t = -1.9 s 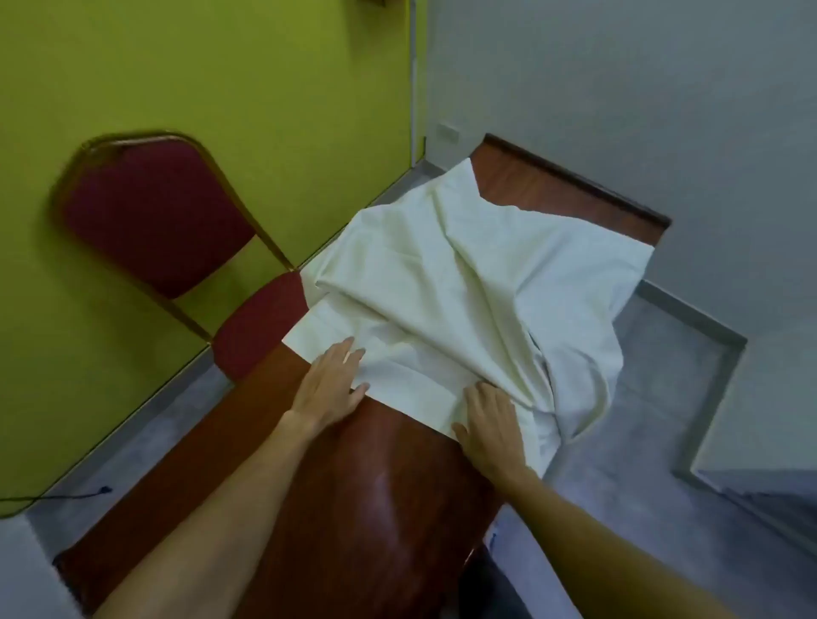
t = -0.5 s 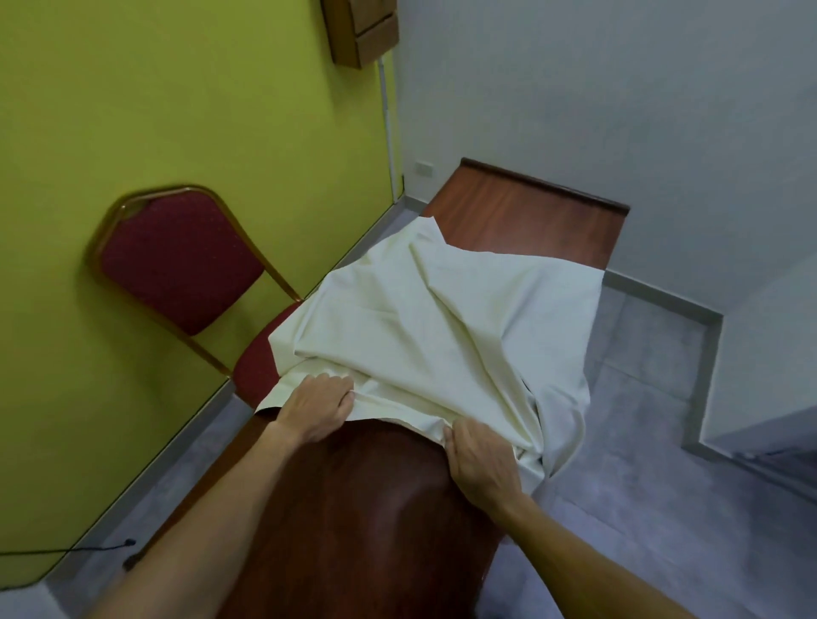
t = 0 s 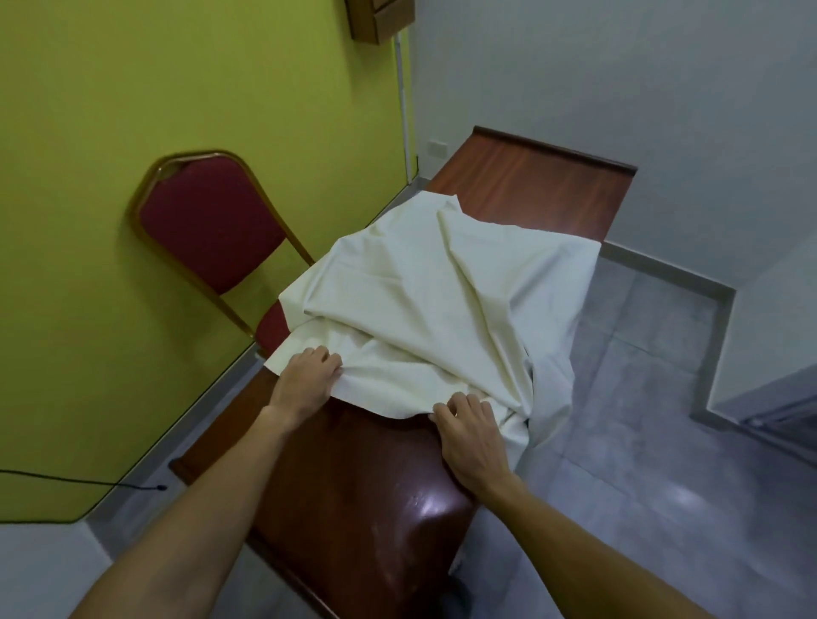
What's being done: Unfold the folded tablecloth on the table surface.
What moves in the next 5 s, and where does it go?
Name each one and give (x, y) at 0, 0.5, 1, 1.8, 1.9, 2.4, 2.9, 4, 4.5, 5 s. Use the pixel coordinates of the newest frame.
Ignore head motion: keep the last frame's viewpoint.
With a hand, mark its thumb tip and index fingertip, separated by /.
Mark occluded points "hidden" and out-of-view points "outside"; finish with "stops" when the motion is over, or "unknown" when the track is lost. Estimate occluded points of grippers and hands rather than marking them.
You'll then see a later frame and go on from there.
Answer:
cream tablecloth: (434, 313) (425, 334) (384, 352) (350, 393) (350, 395) (361, 392) (366, 388) (360, 377) (373, 355) (402, 336)
left hand: (337, 368)/(333, 371) (301, 394)/(300, 396) (268, 410)/(265, 412) (279, 460)/(281, 422) (293, 449)/(299, 408) (313, 395)/(315, 357) (286, 373)/(283, 341) (277, 293)/(284, 295) (318, 200)/(326, 203) (376, 246)/(375, 208)
right hand: (440, 412)/(448, 421) (414, 443)/(410, 439) (366, 478)/(370, 464) (334, 486)/(355, 472) (350, 463)/(376, 444) (439, 449)/(471, 434) (445, 432)/(483, 418) (485, 405)/(488, 414) (547, 315)/(549, 324) (512, 296)/(554, 279)

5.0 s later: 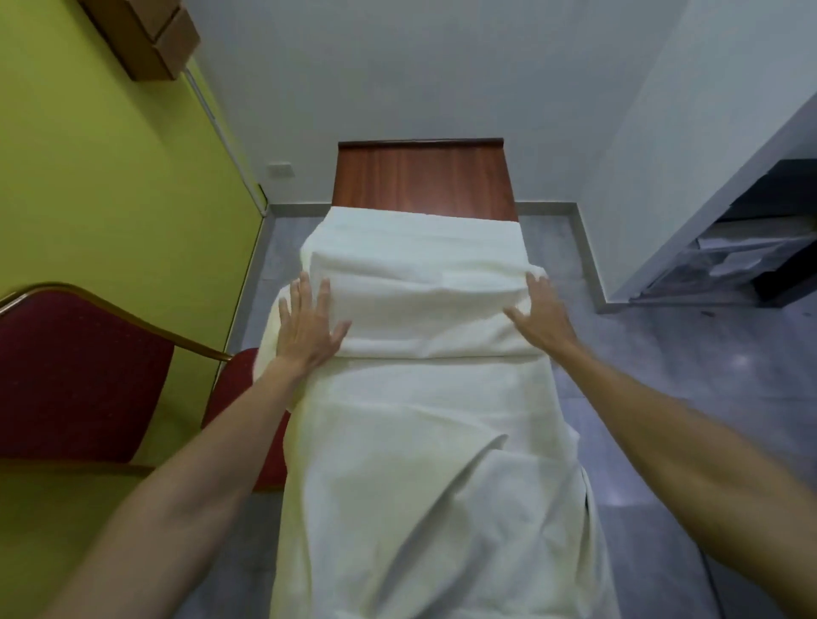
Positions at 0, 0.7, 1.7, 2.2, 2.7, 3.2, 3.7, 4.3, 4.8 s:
cream tablecloth: (428, 402) (430, 414) (432, 435) (426, 409) (425, 417) (429, 426) (456, 503) (446, 585) (426, 598)
left hand: (346, 323)/(322, 283) (374, 410)/(354, 380) (370, 468)/(348, 421) (370, 424)/(351, 383) (322, 508)/(280, 482) (290, 499)/(277, 478) (236, 567)/(239, 545) outside outside
right hand: (507, 309)/(532, 277) (484, 396)/(503, 368) (491, 452)/(509, 416) (485, 409)/(505, 379) (554, 488)/(589, 482) (587, 481)/(583, 495) (644, 499)/(631, 518) outside outside

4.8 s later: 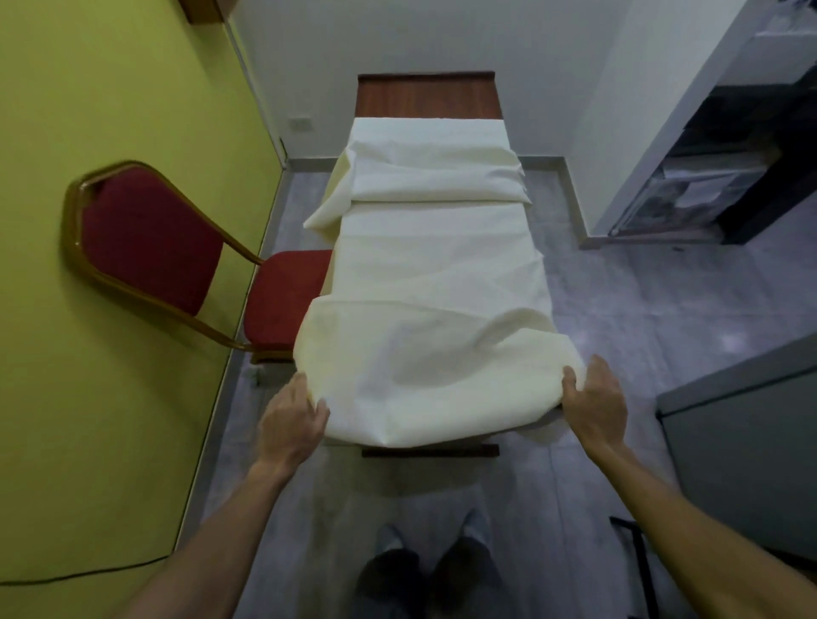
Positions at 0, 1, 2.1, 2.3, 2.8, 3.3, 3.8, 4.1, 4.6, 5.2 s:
cream tablecloth: (434, 287) (435, 289) (438, 297) (442, 302) (442, 293) (442, 289) (447, 292) (448, 293) (439, 280) (445, 273)
left hand: (321, 402)/(308, 386) (396, 335)/(391, 327) (401, 400)/(392, 391) (403, 426)/(393, 418) (396, 409)/(380, 380) (353, 389)/(344, 391) (364, 414)/(343, 426) (384, 402)/(365, 388) (445, 396)/(437, 368) (520, 394)/(512, 371)
right hand: (572, 370)/(585, 373) (496, 339)/(493, 330) (544, 416)/(537, 385) (548, 435)/(537, 404) (488, 410)/(500, 376) (498, 383)/(498, 388) (518, 387)/(522, 400) (543, 369)/(542, 360) (555, 366)/(552, 375) (598, 384)/(590, 390)

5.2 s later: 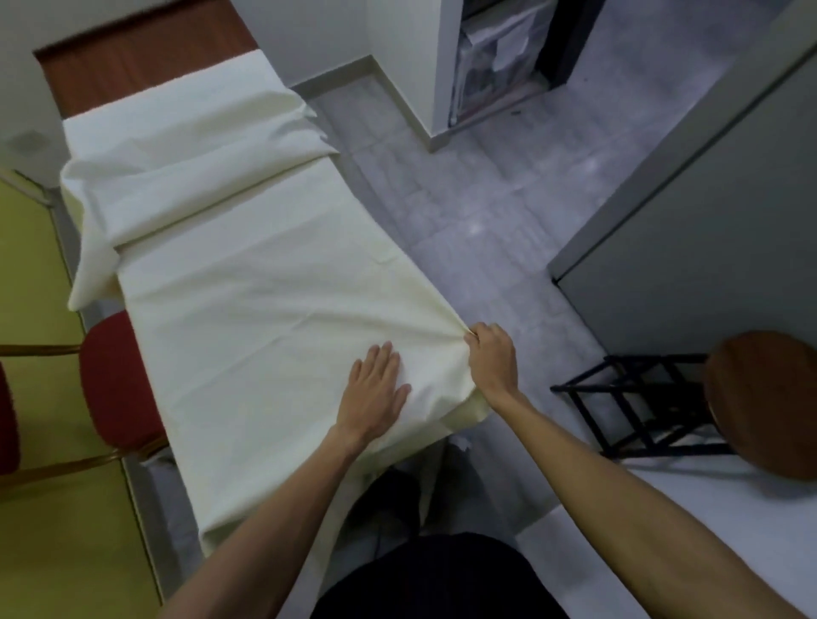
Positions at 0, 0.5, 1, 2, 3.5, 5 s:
cream tablecloth: (262, 300) (259, 303) (247, 288) (240, 285) (247, 283) (263, 264)
left hand: (406, 387)/(391, 361) (400, 416)/(379, 373) (363, 433)/(345, 383) (228, 434)/(187, 412) (212, 354)/(168, 336) (351, 278)/(305, 313)
right hand: (474, 335)/(471, 342) (426, 355)/(434, 317) (378, 409)/(387, 358) (353, 345)/(357, 302) (309, 277)/(316, 241) (356, 206)/(330, 199)

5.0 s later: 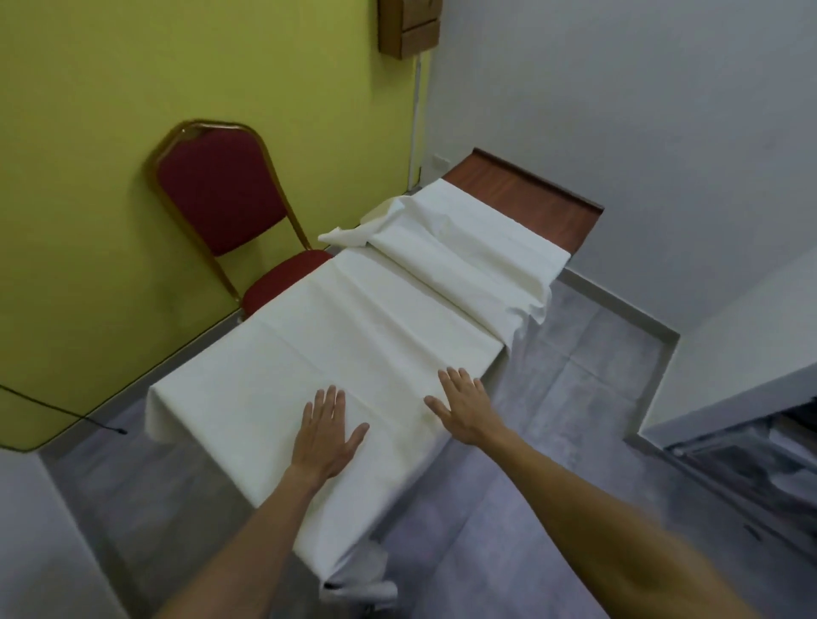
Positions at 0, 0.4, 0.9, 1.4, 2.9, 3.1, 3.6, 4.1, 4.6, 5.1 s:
cream tablecloth: (364, 345) (364, 345) (375, 334) (398, 333) (401, 341) (399, 350) (384, 356) stops
left hand: (363, 419)/(335, 391) (383, 393)/(352, 373) (412, 383)/(378, 377) (413, 383)/(379, 372) (416, 342)/(378, 337) (415, 343)/(377, 336) (443, 305)/(404, 302) (524, 256)/(483, 259) (556, 238)/(518, 245) (550, 225)/(519, 239)
right hand: (430, 396)/(444, 370) (439, 370)/(450, 348) (438, 346)/(436, 326) (465, 335)/(452, 313) (453, 298)/(443, 275) (463, 290)/(454, 267) (470, 269)/(464, 249) (544, 218)/(530, 205) (567, 181)/(546, 174) (549, 179)/(527, 174)

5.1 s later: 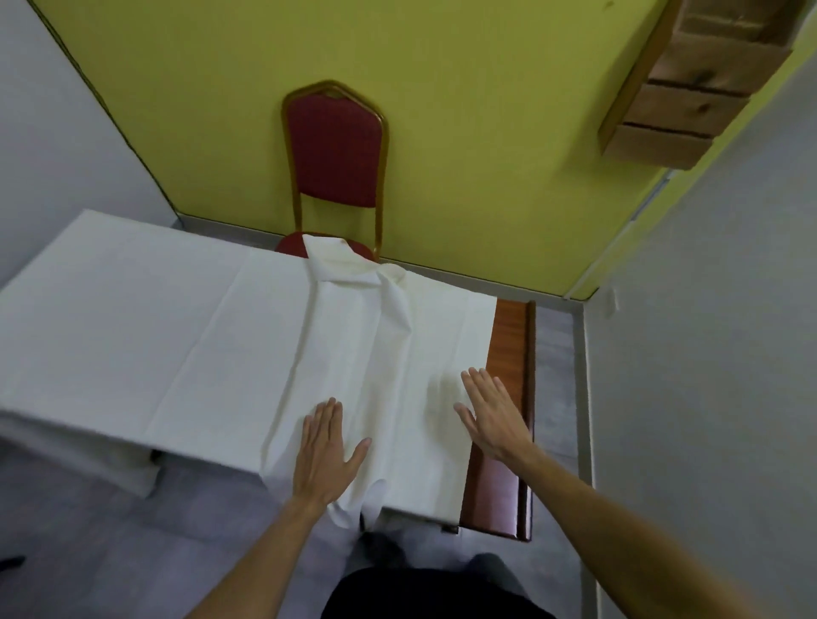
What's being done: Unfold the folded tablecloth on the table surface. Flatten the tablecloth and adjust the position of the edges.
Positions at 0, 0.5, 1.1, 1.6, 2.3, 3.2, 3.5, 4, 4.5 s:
cream tablecloth: (243, 357) (243, 357) (243, 357) (273, 381) (286, 372) (306, 379) (300, 380) (292, 383) (289, 380)
left hand: (366, 439)/(336, 408) (408, 446)/(359, 451) (425, 447)/(374, 448) (378, 450)/(364, 441) (431, 469)/(416, 453) (513, 460)/(466, 475) (452, 445)/(407, 471) (426, 471)/(410, 512) (460, 443)/(432, 483)
right hand: (459, 402)/(468, 373) (463, 370)/(443, 346) (440, 336)/(407, 312) (409, 292)/(398, 306) (466, 285)/(454, 289) (511, 341)/(487, 324) (458, 320)/(435, 297) (444, 302)/(431, 283) (450, 293)/(440, 277)

